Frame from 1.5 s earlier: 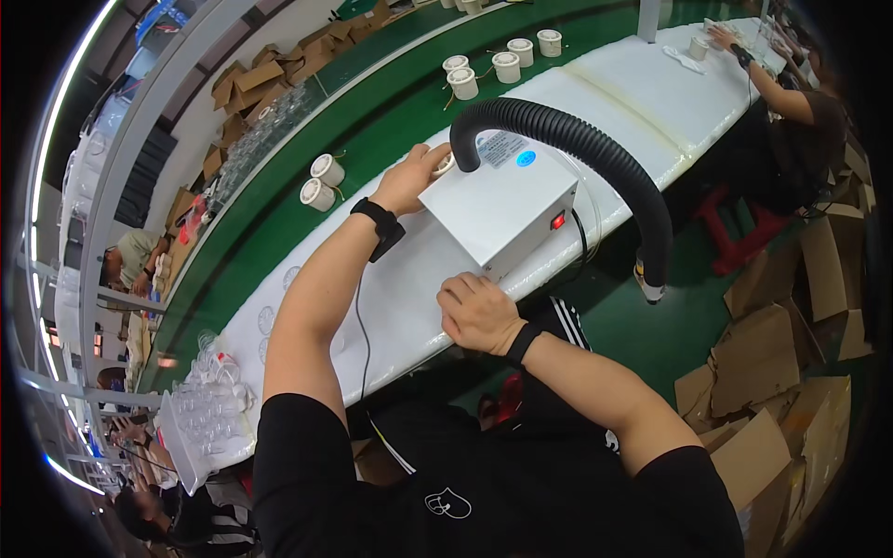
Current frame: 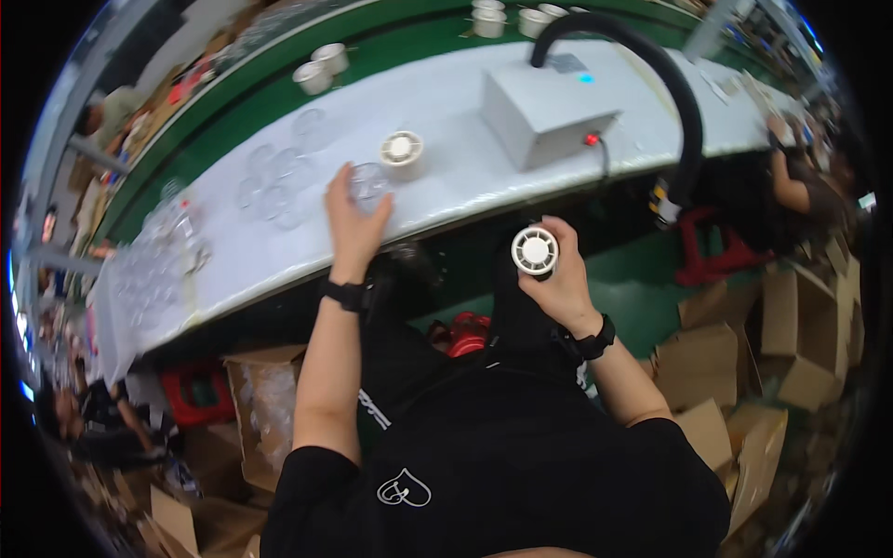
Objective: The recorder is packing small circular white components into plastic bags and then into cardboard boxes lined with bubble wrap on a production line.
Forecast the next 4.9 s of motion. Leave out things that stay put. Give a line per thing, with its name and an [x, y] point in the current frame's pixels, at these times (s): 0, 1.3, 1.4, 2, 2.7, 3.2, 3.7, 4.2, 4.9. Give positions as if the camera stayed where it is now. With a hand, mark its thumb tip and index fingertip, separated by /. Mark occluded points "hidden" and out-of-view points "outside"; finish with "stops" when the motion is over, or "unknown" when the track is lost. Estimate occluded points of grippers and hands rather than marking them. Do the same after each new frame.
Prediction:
white cylindrical fan unit: [534, 251] [529, 251] [502, 250] [411, 285] [542, 299] [489, 289] [480, 309] [453, 265] [310, 40]
clear plastic cover: [368, 186] [377, 186] [377, 186] [372, 190] [621, 250] [517, 268] [491, 299] [461, 263] [313, 42]
left hand: [386, 196]/[347, 163] [495, 300]/[478, 257] [499, 295]/[474, 249] [418, 288]/[396, 276] [526, 315]/[514, 281] [500, 307]/[474, 258] [484, 336]/[468, 269] [453, 289]/[434, 219] [309, 76]/[298, 57]
right hand: [531, 262]/[545, 216] [556, 238]/[515, 239] [533, 235]/[488, 239] [392, 214]/[372, 162] [646, 257]/[619, 247] [508, 286]/[506, 244] [486, 306]/[484, 270] [458, 271]/[455, 237] [409, 197]/[407, 152]

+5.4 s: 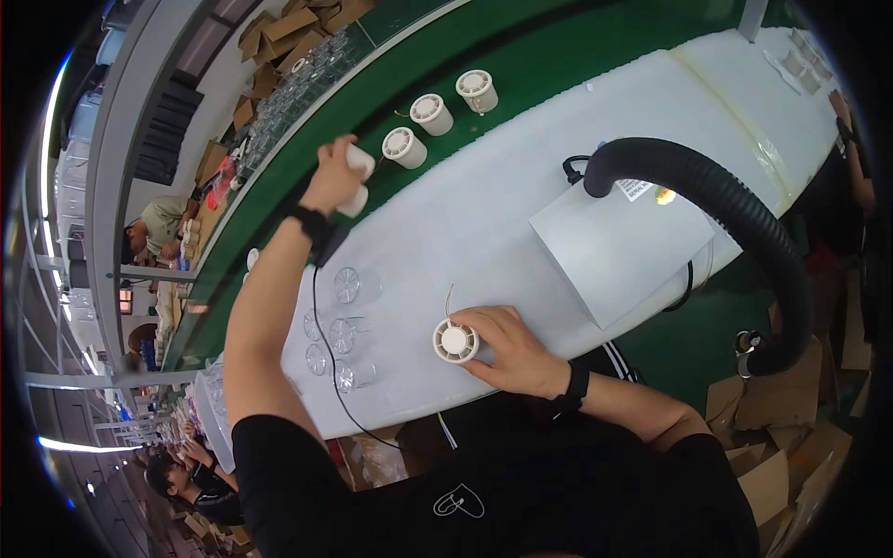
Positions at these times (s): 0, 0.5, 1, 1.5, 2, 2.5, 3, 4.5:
white cylindrical fan unit: [455, 340] [495, 327] [507, 303] [508, 301] [511, 309] [514, 300] stops
white cylindrical fan unit: [359, 163] [511, 232] [510, 242] stops
white cylindrical fan unit: [352, 199] [402, 232] [469, 276] stops
white cylindrical fan unit: [431, 114] [431, 114] [431, 114] [445, 182] [479, 214] stops
white cylindrical fan unit: [476, 91] [476, 91] [476, 91] [476, 91] [429, 127] [429, 407] [681, 411] [595, 508]
left hand: [365, 172]/[359, 138] [512, 267]/[521, 223] [403, 163]/[364, 122] [441, 201]/[439, 163] [429, 138]/[419, 102] [458, 344]/[432, 282] [386, 255]/[361, 223] [600, 472]/[611, 418]
right hand: [468, 361]/[456, 319] [495, 342]/[502, 300] [507, 331]/[540, 272] [506, 328]/[534, 272] [503, 334]/[532, 276] [499, 390]/[534, 346] [657, 373]/[702, 343] [613, 413]/[586, 431]

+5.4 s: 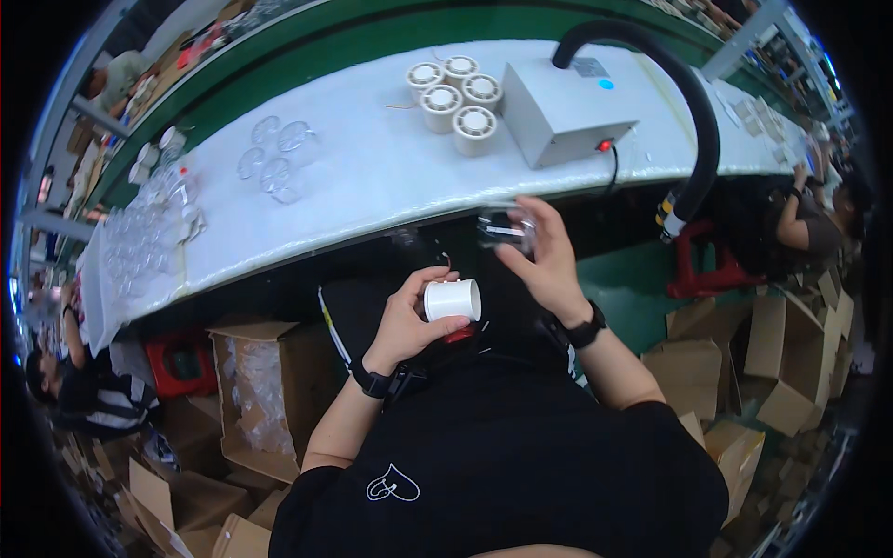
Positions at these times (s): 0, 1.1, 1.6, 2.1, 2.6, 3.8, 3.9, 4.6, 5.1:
white cylindrical fan unit: [474, 128] [474, 128] [474, 128] [474, 128] [474, 128] [471, 128] [466, 126] [622, 247] [635, 288]
white cylindrical fan unit: [452, 300] [533, 316] [548, 278] [525, 276] [519, 285] [378, 74] [346, 64] [352, 81] [352, 81]
clear plastic cover: [505, 229] [642, 252] [597, 266] [534, 275] [526, 283] [381, 78] [348, 70] [355, 86] [355, 86]
clear plastic cover: [296, 138] [296, 138] [296, 138] [296, 138] [296, 138] [296, 138] [296, 138] [301, 140] [405, 148]
left hand: [465, 320]/[451, 270] [530, 340]/[541, 301] [530, 296]/[558, 282] [520, 310]/[511, 236] [508, 315]/[505, 242] [374, 95]/[356, 36] [358, 80]/[342, 36] [304, 152]/[294, 123] [414, 163]/[394, 126]
right hand: [500, 249]/[518, 204] [658, 265]/[636, 247] [615, 267]/[593, 245] [530, 280]/[522, 249] [512, 300]/[516, 262] [460, 142]/[494, 108] [449, 142]/[481, 108] [603, 248]/[628, 237] [650, 285]/[631, 272]

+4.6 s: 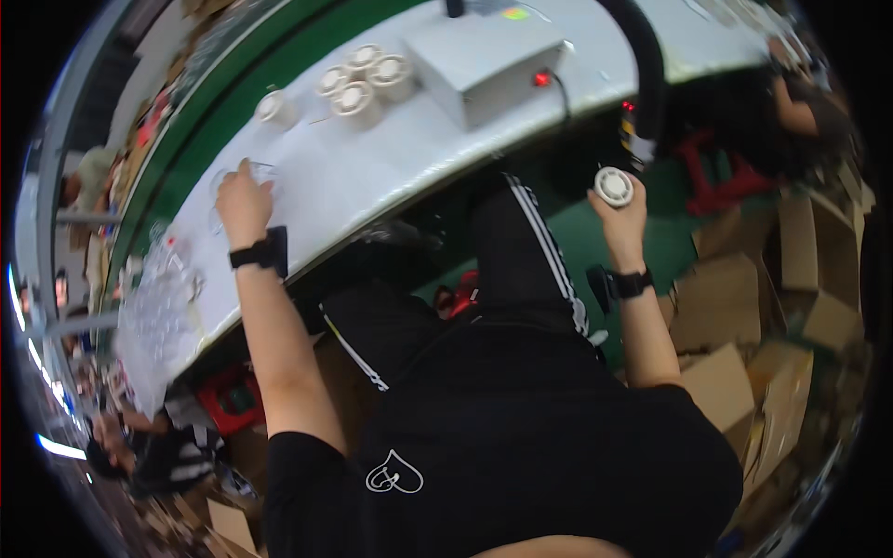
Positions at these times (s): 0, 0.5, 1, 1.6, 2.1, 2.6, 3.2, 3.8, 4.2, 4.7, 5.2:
white cylindrical fan unit: [613, 187] [636, 229] [600, 206] [347, 247] [416, 254] [482, 243] [468, 255] [465, 260] [454, 263] [457, 264] [276, 151]
clear plastic cover: [258, 179] [343, 156] [343, 152] [343, 152] [583, 208] [549, 220] [478, 250] [472, 254] [461, 257] [464, 262] [283, 153]
left hand: [268, 186]/[250, 163] [362, 164]/[329, 138] [474, 235]/[461, 203] [345, 264]/[330, 231] [404, 257]/[411, 234] [481, 264]/[489, 229] [469, 288]/[457, 232] [468, 298]/[449, 239] [464, 300]/[433, 235] [466, 302]/[433, 233] [295, 155]/[261, 126]
right hand: [591, 192]/[617, 174] [652, 223]/[628, 212] [617, 199]/[580, 204] [353, 172]/[330, 144] [600, 188]/[568, 199] [568, 195]/[544, 217] [477, 211]/[465, 248] [494, 207]/[450, 242] [468, 259]/[449, 222] [469, 287]/[458, 227] [381, 172]/[385, 123]

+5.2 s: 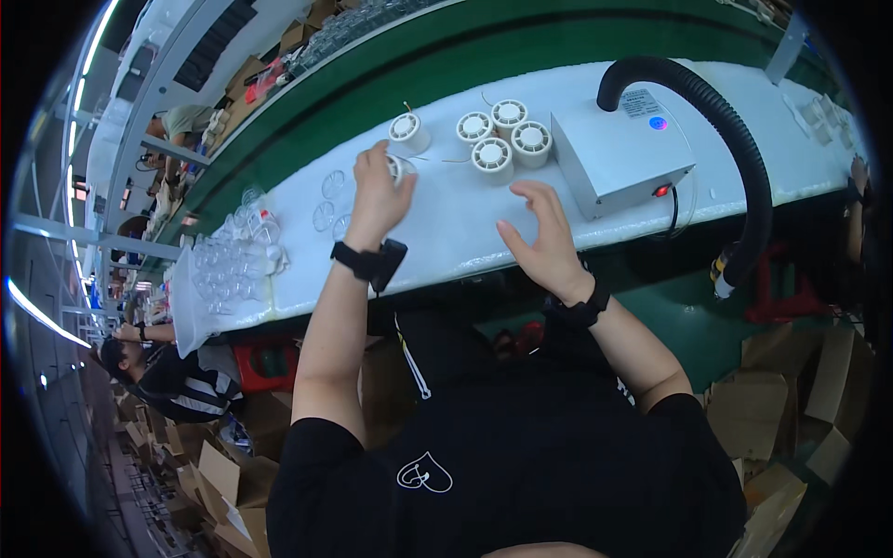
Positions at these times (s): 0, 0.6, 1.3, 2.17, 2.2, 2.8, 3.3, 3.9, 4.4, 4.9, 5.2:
white cylindrical fan unit: [491, 159] [499, 189] [686, 287] [676, 320] [659, 322] [494, 302] [514, 306] [563, 330] [548, 323] stops
clear plastic cover: [336, 186] [337, 181] [500, 190] [514, 190] [514, 190] [514, 190] [575, 280] [666, 312] [585, 327] [554, 326] [556, 327]
left hand: [413, 181]/[386, 142] [360, 184]/[322, 167] [511, 208]/[491, 168] [563, 297]/[564, 262] [579, 318]/[586, 274] [504, 333]/[475, 268] [511, 320]/[510, 276] [574, 346]/[569, 317] [557, 354]/[553, 298] [532, 341]/[537, 277] [537, 351]/[540, 281]
right hand: [497, 231]/[512, 185] [493, 208]/[508, 158] [666, 291]/[694, 280] [689, 308]/[659, 309] [679, 306]/[645, 312] [510, 258]/[498, 266] [570, 292]/[585, 254] [655, 326]/[679, 297] [569, 363]/[574, 299] [550, 358]/[551, 295] [553, 358]/[551, 296]

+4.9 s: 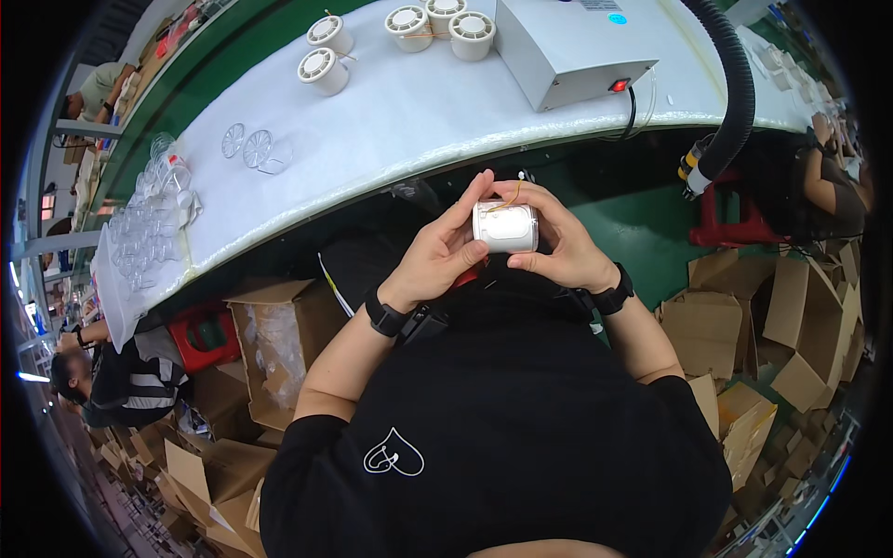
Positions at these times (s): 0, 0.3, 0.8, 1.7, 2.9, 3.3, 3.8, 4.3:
white cylindrical fan unit: [472, 33] [472, 33] [472, 33] [470, 27] [649, 245] [653, 222] [554, 225] [415, 220]
white cylindrical fan unit: [504, 227] [508, 229] [499, 226] [380, 68] stops
clear plastic cover: [512, 227] [515, 229] [507, 226] [386, 73] stops
clear plastic cover: [264, 151] [264, 151] [264, 151] [264, 151] [453, 84] [452, 87] [462, 86] [460, 87]
left hand: [490, 246]/[486, 174] [496, 258]/[491, 176] [490, 259]/[479, 174] [399, 78]/[374, 47] [474, 103]/[435, 63] [475, 103]/[433, 64] [553, 269]/[555, 183] [426, 258]/[421, 182]
right hand: [511, 266]/[505, 193] [515, 266]/[504, 195] [506, 262]/[495, 189] [469, 50]/[474, 10] [650, 246]/[652, 226] [669, 224]/[654, 207] [575, 198]/[534, 218] [461, 105]/[448, 60]

